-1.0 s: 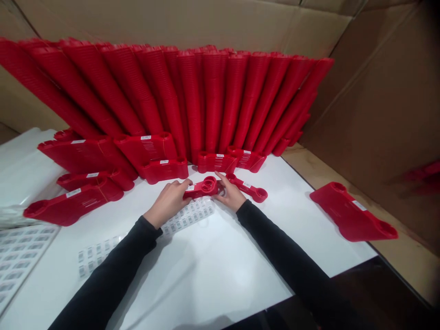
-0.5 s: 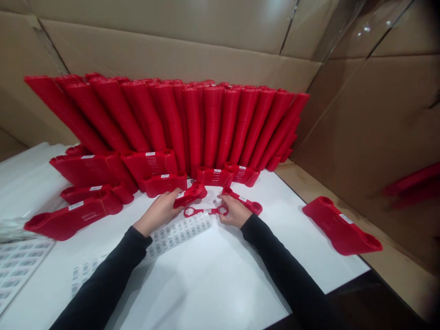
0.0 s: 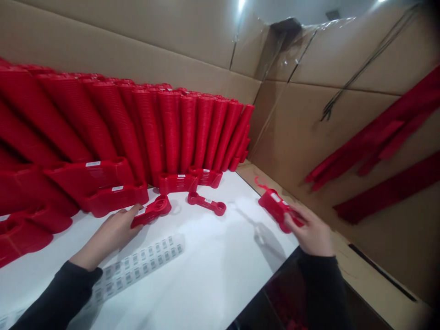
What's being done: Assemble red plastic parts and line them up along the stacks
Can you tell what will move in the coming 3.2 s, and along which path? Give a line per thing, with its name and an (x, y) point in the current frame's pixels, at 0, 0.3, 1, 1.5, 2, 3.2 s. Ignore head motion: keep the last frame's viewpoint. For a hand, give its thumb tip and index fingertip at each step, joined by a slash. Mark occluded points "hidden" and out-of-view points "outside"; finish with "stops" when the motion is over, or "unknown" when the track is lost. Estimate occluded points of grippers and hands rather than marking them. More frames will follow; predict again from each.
small stack of red plastic handles: (151, 212) (151, 212) (152, 215) (153, 215) (152, 216) (187, 191)
single red plastic handle with ring ends: (277, 199) (286, 203) (288, 205) hidden hidden hidden
left hand: (141, 222)/(143, 207) (142, 223)/(143, 208) (140, 223)/(144, 212) (147, 218)/(149, 214) (139, 220)/(141, 223) (137, 226)/(143, 200)
right hand: (284, 215)/(284, 208) (295, 214)/(296, 209) (294, 215)/(296, 214) (221, 203)/(217, 194) (164, 217)/(158, 210) (192, 204)/(189, 194)

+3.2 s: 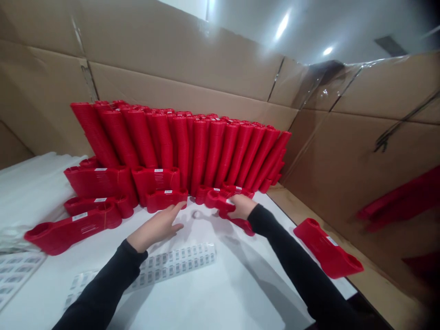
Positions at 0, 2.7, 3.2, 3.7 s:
small stack of red plastic handles: (221, 203) (270, 200) stops
thick stack of red plastic handles: (327, 248) (310, 229) (282, 198) (279, 195)
left hand: (183, 224)/(188, 203) (197, 247)/(201, 236) stops
right hand: (227, 216)/(223, 205) (317, 243)/(316, 233) (280, 204)/(279, 203) (281, 196)/(281, 195)

